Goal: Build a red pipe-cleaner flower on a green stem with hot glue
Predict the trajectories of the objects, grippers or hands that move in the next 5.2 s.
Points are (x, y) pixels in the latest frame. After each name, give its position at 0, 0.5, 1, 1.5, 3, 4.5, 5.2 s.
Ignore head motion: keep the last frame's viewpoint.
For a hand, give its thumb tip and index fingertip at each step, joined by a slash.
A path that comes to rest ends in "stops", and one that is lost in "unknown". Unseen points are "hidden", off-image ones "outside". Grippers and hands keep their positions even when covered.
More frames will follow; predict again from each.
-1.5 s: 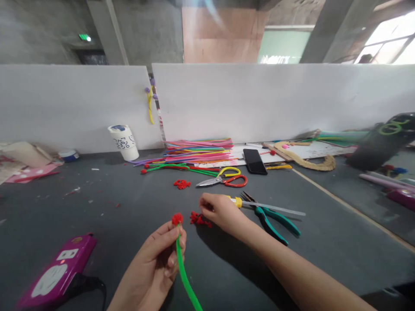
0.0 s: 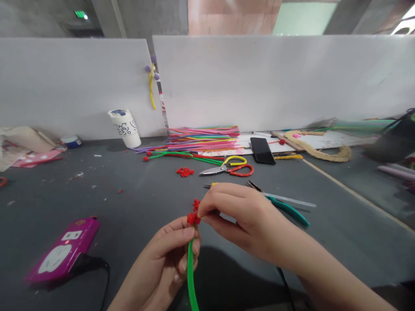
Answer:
right hand: (204, 216)/(203, 226) (200, 217)/(202, 228) (198, 218)/(202, 228) (202, 225)/(199, 233) (204, 223)/(201, 234) (202, 220)/(201, 233) (204, 220)/(198, 230)

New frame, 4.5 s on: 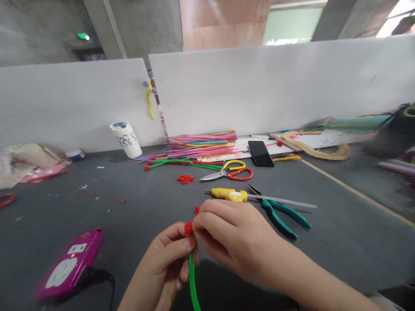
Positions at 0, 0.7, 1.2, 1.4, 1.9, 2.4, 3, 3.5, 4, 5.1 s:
red pipe-cleaner flower on green stem: (191, 263) (191, 262) (194, 263) (193, 263) (181, 265) (187, 274) (166, 283) (157, 272) (157, 273) (152, 274)
yellow hot glue gun: (234, 195) (234, 195) (234, 195) (234, 195) (234, 199) (231, 187) (257, 198) (250, 287) (240, 284) hidden
left hand: (198, 236)/(195, 242) (199, 236)/(195, 243) (200, 232)/(194, 241) (201, 235)/(193, 243) (184, 230)/(183, 242) (183, 233)/(182, 246) (175, 241)/(162, 241) (163, 239)/(155, 237) (161, 240)/(158, 235) (159, 242)/(157, 240)
right hand: (199, 228)/(200, 241) (201, 228)/(196, 238) (198, 227)/(196, 234) (197, 226)/(196, 237) (232, 205)/(248, 218) (232, 191)/(237, 200) (227, 221)/(226, 223) (219, 288)/(241, 307) (216, 279)/(242, 299) unknown

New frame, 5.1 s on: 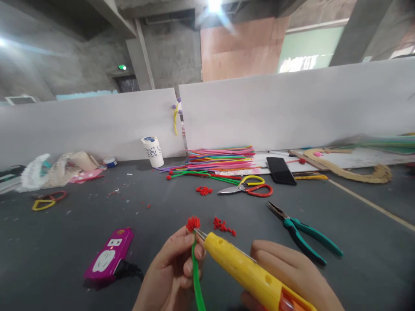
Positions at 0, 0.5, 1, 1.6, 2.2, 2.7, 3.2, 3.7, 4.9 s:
red pipe-cleaner flower on green stem: (195, 261) (194, 260) (194, 260) (190, 256) (195, 254) (204, 256) (209, 260) (209, 262) (214, 264)
yellow hot glue gun: hidden hidden (261, 278) (257, 204) (250, 208) stops
small red pipe-cleaner petal: hidden hidden hidden hidden hidden (225, 210) (223, 216) (221, 225) (216, 228)
left hand: (199, 237)/(195, 236) (197, 237)/(195, 235) (198, 232)/(192, 237) (189, 226)/(187, 229) (198, 227)/(191, 230) (207, 229)/(202, 236) (212, 231)/(211, 234) (210, 231)/(209, 237) (221, 239)/(218, 241)

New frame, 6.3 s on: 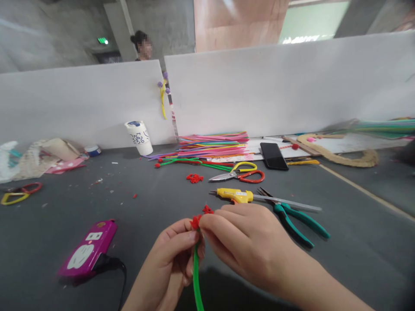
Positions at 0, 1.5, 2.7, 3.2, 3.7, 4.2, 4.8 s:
red pipe-cleaner flower on green stem: (196, 261) (196, 261) (191, 260) (193, 269) (182, 265) (173, 262) (177, 260)
yellow hot glue gun: (239, 196) (239, 196) (242, 197) (241, 199) (253, 181) hidden (252, 301)
left hand: (202, 233)/(199, 239) (202, 234)/(199, 238) (193, 225)/(192, 234) (203, 235)/(193, 238) (192, 229)/(187, 236) (178, 222)/(173, 231) (178, 224)/(175, 229)
right hand: (208, 226)/(208, 240) (208, 227)/(211, 244) (240, 200)/(254, 213) (240, 206)/(245, 204) (239, 200)/(238, 198) (229, 267)/(236, 268) (224, 273)/(248, 297)

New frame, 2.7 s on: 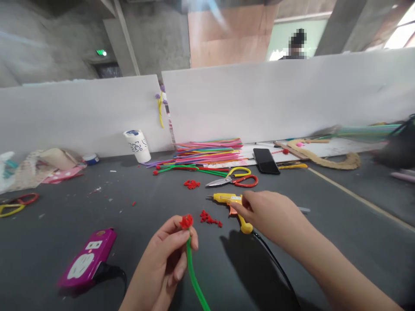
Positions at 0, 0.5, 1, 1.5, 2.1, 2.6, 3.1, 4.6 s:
red pipe-cleaner flower on green stem: (189, 260) (191, 268) (181, 264) (172, 263) (177, 262) (177, 261) (176, 261) (175, 255)
yellow hot glue gun: (235, 201) (236, 203) (242, 187) (242, 263) (231, 285) (225, 282) (222, 283) (236, 202)
left hand: (191, 228)/(189, 237) (199, 237)/(190, 240) (189, 232)/(185, 239) (177, 226)/(172, 234) (177, 228)/(174, 232) (176, 229)/(172, 234) (176, 229)/(171, 234) (176, 222)/(178, 225)
right hand: (234, 204)/(247, 216) (236, 210)/(240, 208) (232, 204)/(231, 202) (221, 262)/(228, 263) (218, 270)/(240, 290) (218, 270)/(241, 290) (218, 269)/(242, 289) (233, 206)/(236, 203)

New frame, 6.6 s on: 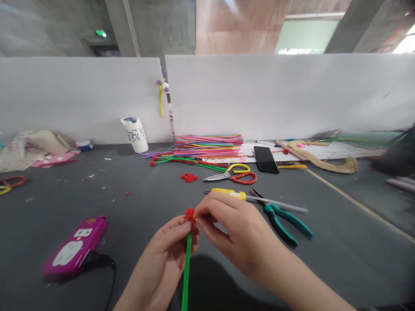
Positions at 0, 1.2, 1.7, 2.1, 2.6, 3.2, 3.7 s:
left hand: (193, 225)/(192, 219) (194, 230)/(194, 222) (193, 229)/(193, 224) (193, 230)/(192, 223) (193, 229)/(192, 222) (194, 230)/(194, 224) (192, 227)/(193, 228)
right hand: (199, 217)/(199, 227) (198, 217)/(199, 230) (198, 219)/(197, 232) (198, 221)/(198, 233) (201, 225)/(196, 234) (201, 224)/(198, 234) (212, 218)/(208, 225)

